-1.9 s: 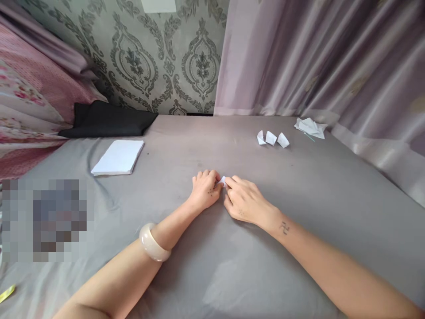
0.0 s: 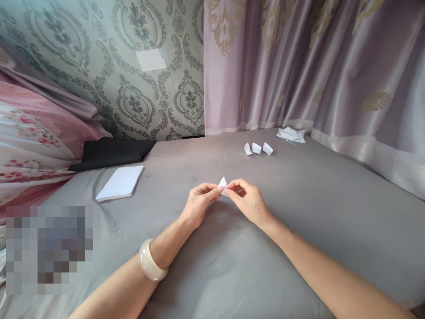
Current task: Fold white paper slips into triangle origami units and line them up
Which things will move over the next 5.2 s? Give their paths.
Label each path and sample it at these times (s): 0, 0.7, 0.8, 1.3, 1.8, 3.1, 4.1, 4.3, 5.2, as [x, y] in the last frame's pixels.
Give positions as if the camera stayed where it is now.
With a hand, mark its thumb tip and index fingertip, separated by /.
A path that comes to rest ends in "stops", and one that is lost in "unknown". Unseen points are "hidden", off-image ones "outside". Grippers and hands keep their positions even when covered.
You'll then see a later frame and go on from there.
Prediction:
folded white paper origami unit: [223, 184] [226, 189] [225, 192] [225, 200] [224, 189] [226, 193] [224, 188] [224, 190] [224, 193]
left hand: [223, 189]/[221, 191] [219, 184]/[224, 190] [219, 184]/[227, 191] [226, 199]/[224, 204] [225, 194]/[220, 192] [225, 190]/[224, 194] [223, 190]/[221, 192] [225, 189]/[223, 192] [223, 193]/[223, 193]
right hand: [226, 190]/[228, 191] [228, 190]/[224, 193] [227, 192]/[222, 194] [228, 198]/[226, 203] [228, 191]/[228, 193] [226, 191]/[221, 194] [225, 187]/[222, 191] [226, 187]/[223, 190] [229, 189]/[226, 187]

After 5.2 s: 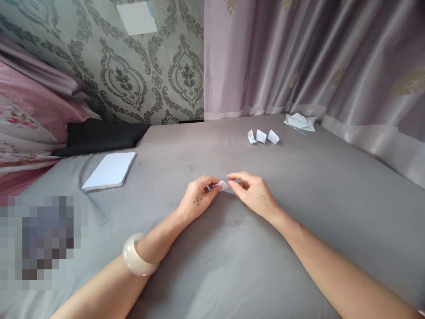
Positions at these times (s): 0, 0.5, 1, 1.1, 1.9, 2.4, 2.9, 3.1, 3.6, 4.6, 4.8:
left hand: [223, 186]/[223, 186] [223, 188]/[224, 187] [220, 190]/[223, 189] [220, 190]/[223, 189] [216, 190]/[218, 188] [211, 193]/[220, 192] [213, 192]/[222, 190] [213, 192]/[217, 194] [217, 189]/[212, 186] [220, 182]/[216, 170] [222, 183]/[216, 170]
right hand: [230, 181]/[227, 179] [226, 185]/[218, 184] [226, 187]/[218, 186] [226, 187]/[218, 187] [228, 185]/[223, 190] [233, 192]/[221, 189] [227, 192]/[223, 193] [227, 192]/[225, 193] [230, 186]/[228, 191] [221, 188]/[223, 180] [221, 188]/[221, 187]

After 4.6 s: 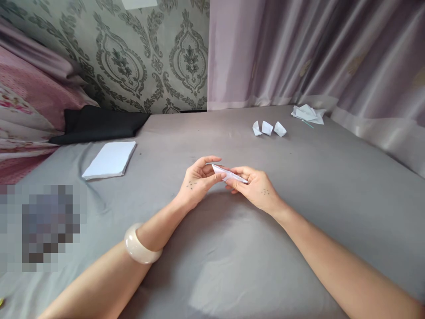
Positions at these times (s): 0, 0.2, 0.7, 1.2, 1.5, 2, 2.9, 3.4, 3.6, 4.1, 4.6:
folded white paper origami unit: [229, 175] [228, 176] [227, 178] [226, 178] [227, 182] [226, 178] [223, 181] [227, 175] [226, 173] [224, 181] [226, 184]
left hand: [226, 174]/[221, 161] [228, 175]/[221, 162] [227, 169]/[221, 186] [229, 173]/[222, 185] [228, 173]/[218, 189] [228, 171]/[222, 188] [222, 165]/[215, 185] [227, 170]/[223, 170] [227, 171]/[224, 170] [224, 176]/[226, 168] [225, 178]/[227, 176]
right hand: [226, 180]/[228, 173] [227, 180]/[225, 180] [230, 177]/[226, 183] [227, 185]/[227, 191] [225, 187]/[228, 195] [227, 186]/[226, 196] [225, 187]/[221, 198] [225, 185]/[221, 186] [226, 182]/[222, 186] [229, 180]/[227, 193] [229, 184]/[225, 188]

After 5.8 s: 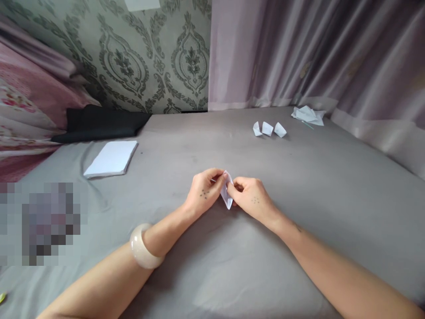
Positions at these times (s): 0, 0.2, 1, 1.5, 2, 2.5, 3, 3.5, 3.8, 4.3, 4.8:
folded white paper origami unit: [227, 190] [226, 185] [226, 179] [229, 181] [227, 181] [227, 187] [229, 183] [223, 179] [212, 177] [213, 179] [216, 181]
left hand: [226, 176]/[228, 179] [222, 174]/[225, 174] [218, 176]/[221, 172] [219, 180]/[225, 183] [219, 175]/[223, 175] [226, 178]/[230, 183] [227, 180]/[229, 182] [217, 177]/[221, 178] [208, 174]/[209, 176] [211, 176]/[215, 171] [215, 169]/[217, 173]
right hand: [228, 183]/[233, 198] [226, 183]/[225, 196] [233, 180]/[230, 181] [238, 179]/[234, 189] [235, 184]/[231, 188] [230, 190]/[235, 199] [230, 180]/[233, 189] [231, 176]/[229, 177] [222, 190]/[220, 180] [221, 191]/[218, 192] [220, 194]/[220, 195]

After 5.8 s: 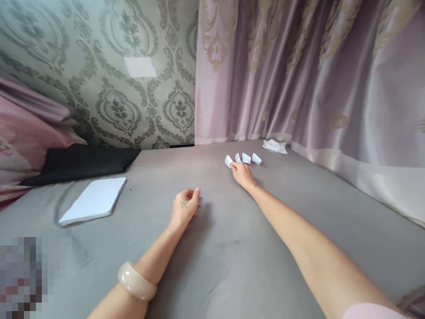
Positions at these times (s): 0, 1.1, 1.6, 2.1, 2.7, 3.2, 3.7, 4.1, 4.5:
white paper slip: [95, 198] [95, 198] [95, 198] [95, 198] [95, 198] [95, 198] [102, 192] [104, 192] [101, 189]
left hand: [200, 189]/[200, 197] [198, 190]/[199, 197] [198, 190]/[198, 197] [198, 191]/[198, 197] [200, 199]/[200, 200] [99, 200]/[105, 196] [106, 206]/[94, 205] [99, 207]/[92, 202] [96, 205]/[93, 201]
right hand: [233, 167]/[229, 167] [233, 165]/[231, 163] [233, 163]/[230, 164] [235, 166]/[234, 162] [228, 205]/[223, 202] stops

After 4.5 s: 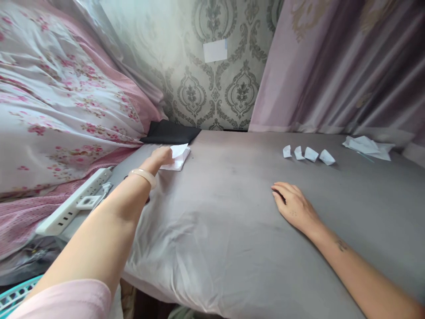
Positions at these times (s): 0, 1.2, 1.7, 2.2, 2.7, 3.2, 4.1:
white paper slip: [176, 153] [265, 188] [262, 192] [262, 195] [262, 190] stops
left hand: [173, 163]/[171, 160] [255, 178]/[261, 185] [250, 187]/[247, 185] [236, 199]/[251, 194] [249, 194]/[245, 200] [250, 189]/[243, 195] [258, 199]/[256, 197]
right hand: [275, 193]/[270, 189] [277, 188]/[275, 192] [276, 193]/[279, 176] [275, 199]/[269, 197] [281, 207]/[273, 202] [275, 194]/[280, 205] [279, 196]/[275, 196]

